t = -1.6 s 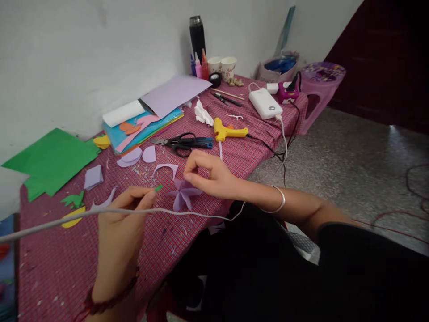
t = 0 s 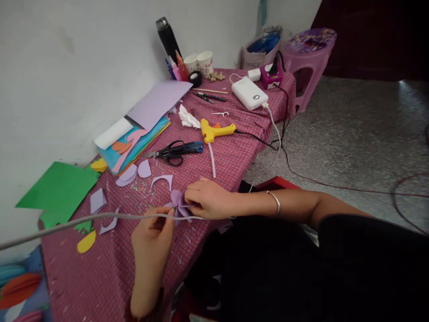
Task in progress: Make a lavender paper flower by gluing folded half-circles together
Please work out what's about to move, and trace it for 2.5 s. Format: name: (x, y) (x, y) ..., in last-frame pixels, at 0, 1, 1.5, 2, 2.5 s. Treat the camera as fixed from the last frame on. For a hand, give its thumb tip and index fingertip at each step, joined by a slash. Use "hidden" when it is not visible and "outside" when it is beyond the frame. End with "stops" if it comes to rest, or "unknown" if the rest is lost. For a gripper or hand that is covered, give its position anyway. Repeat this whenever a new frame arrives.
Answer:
left hand: (174, 211)/(172, 212) (173, 210)/(173, 214) (172, 210)/(172, 216) (171, 210)/(173, 214) (172, 212)/(175, 220)

